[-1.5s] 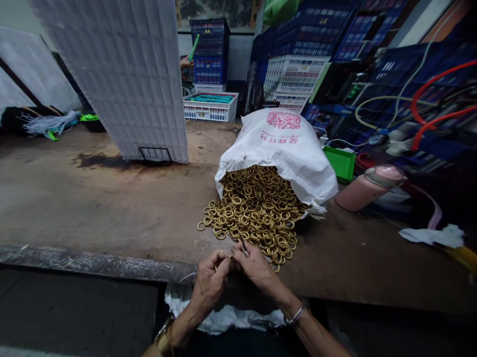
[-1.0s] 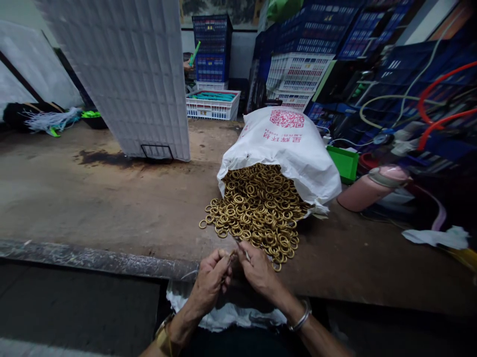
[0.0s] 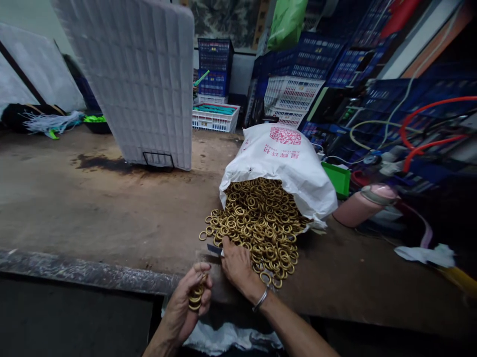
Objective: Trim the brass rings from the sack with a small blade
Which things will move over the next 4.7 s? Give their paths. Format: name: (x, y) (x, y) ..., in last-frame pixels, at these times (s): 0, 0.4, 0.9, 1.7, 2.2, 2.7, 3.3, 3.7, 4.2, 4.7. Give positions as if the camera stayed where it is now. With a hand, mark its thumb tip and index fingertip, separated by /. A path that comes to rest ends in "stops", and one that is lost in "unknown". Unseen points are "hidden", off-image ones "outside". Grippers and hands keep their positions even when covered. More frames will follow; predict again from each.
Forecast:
small dark blade with white-wrapped handle: (217, 250) (222, 251) (243, 254) (243, 264) (230, 277) (229, 277) (222, 239) (229, 239) (245, 254) (246, 259)
handful of brass rings: (195, 297) (199, 288) (211, 279) hidden hidden hidden (196, 299) (196, 289) (211, 265) (215, 272)
brass ring: hidden hidden (230, 271) (229, 277) (223, 277) (221, 277) (205, 279) hidden hidden hidden
brass ring: hidden hidden hidden hidden hidden hidden hidden hidden (231, 252) (231, 268)
left hand: (202, 272)/(206, 269) (207, 266)/(205, 270) (227, 272)/(229, 266) (230, 273)/(227, 285) (225, 271)/(223, 283) (223, 275)/(218, 288) (202, 269)/(205, 279) (201, 265)/(203, 272) (225, 256)/(225, 252) (230, 262)/(229, 267)
right hand: (228, 253)/(224, 245) (232, 256)/(225, 251) (230, 265)/(232, 268) (233, 264)/(233, 275) (242, 284)/(231, 280) (240, 287)/(230, 281) (233, 244)/(227, 234) (235, 243)/(228, 240) (238, 251)/(237, 263) (233, 261)/(238, 276)

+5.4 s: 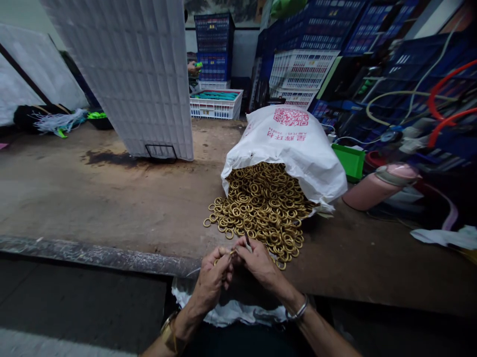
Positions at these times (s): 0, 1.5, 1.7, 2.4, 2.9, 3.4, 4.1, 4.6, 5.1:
small dark blade with white-wrapped handle: (248, 243) (226, 224) (241, 230) (252, 243) (248, 253) (246, 251) (236, 259) (238, 253) (224, 237)
handful of brass rings: hidden (203, 275) (205, 270) (216, 262) (220, 266) hidden hidden hidden (216, 304)
brass ring: (233, 254) (209, 260) hidden hidden hidden hidden hidden hidden hidden
brass ring: hidden hidden (237, 232) (234, 255) (235, 255) (233, 260) (227, 258) (230, 283) hidden
left hand: (231, 253)/(229, 261) (207, 252)/(213, 254) (214, 250)/(213, 251) (231, 251)/(230, 259) (237, 258)/(239, 262) (232, 259)/(229, 268) (225, 254)/(223, 262) (229, 283)/(224, 293) (222, 284)/(219, 288)
right hand: (237, 247)/(237, 253) (237, 227)/(232, 225) (236, 230)/(233, 233) (237, 244)/(240, 254) (236, 251)/(240, 258) (235, 249)/(238, 260) (243, 268)/(231, 262) (250, 262)/(239, 253) (236, 242)/(232, 234)

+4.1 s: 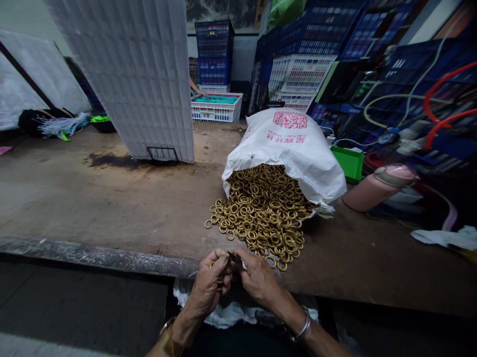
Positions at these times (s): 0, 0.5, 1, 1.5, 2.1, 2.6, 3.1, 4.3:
small dark blade with white-wrapped handle: (238, 260) (240, 254) (225, 238) (223, 238) (254, 261) (263, 254) (270, 254) (290, 250)
brass ring: (229, 259) (232, 283) hidden hidden hidden hidden hidden hidden
brass ring: hidden hidden hidden hidden (242, 268) (251, 261) (257, 257) (249, 269)
left hand: (227, 254)/(224, 262) (231, 283)/(226, 293) (223, 285)/(221, 289) (227, 286)/(220, 289) (234, 267)/(234, 268) (253, 262)/(253, 269) (260, 260)/(260, 271) (249, 269)/(246, 277)
right hand: (245, 269)/(232, 263) (252, 262)/(240, 254) (237, 243)/(233, 235) (236, 243)/(230, 234) (243, 261)/(240, 268) (254, 256)/(255, 267) (259, 255)/(261, 261) (290, 256)/(280, 251)

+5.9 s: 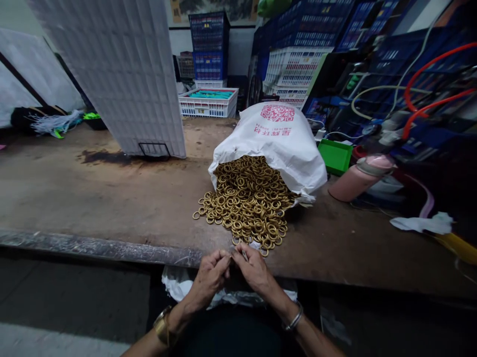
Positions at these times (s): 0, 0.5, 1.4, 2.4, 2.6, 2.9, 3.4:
small dark blade with white-wrapped handle: (244, 255) (235, 260) (272, 252) (247, 247) (246, 245) (244, 246) (234, 255)
left hand: (231, 255)/(228, 268) (230, 251)/(227, 259) (230, 256)/(233, 264) (233, 246)/(232, 254) (234, 248)/(234, 257) (232, 246)/(229, 259) (226, 244)/(225, 253)
right hand: (233, 251)/(236, 261) (244, 268)/(234, 262) (273, 253)/(275, 251) (238, 243)/(239, 250) (237, 242)/(238, 253) (234, 243)/(235, 251) (242, 263)/(233, 255)

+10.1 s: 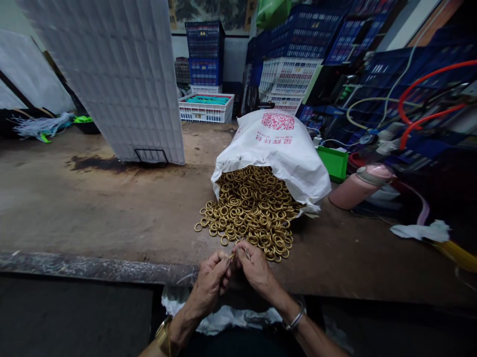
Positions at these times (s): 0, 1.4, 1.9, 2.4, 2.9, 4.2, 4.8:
small dark blade with white-wrapped handle: (247, 253) (224, 243) (235, 253) (238, 247) (224, 263) (235, 245) (236, 246)
handful of brass rings: hidden (207, 277) (207, 267) hidden hidden (205, 264) hidden
brass ring: hidden hidden (223, 257) (224, 259) (214, 264) hidden hidden
left hand: (229, 256)/(228, 266) (214, 254)/(214, 258) (221, 256)/(219, 265) (220, 258)/(220, 266) (218, 261)/(215, 271) (220, 256)/(219, 257) (218, 256)/(220, 266)
right hand: (238, 249)/(235, 258) (235, 253)/(225, 242) (224, 252)/(228, 258) (229, 250)/(228, 258) (238, 264)/(231, 257) (223, 254)/(227, 259) (225, 250)/(226, 260)

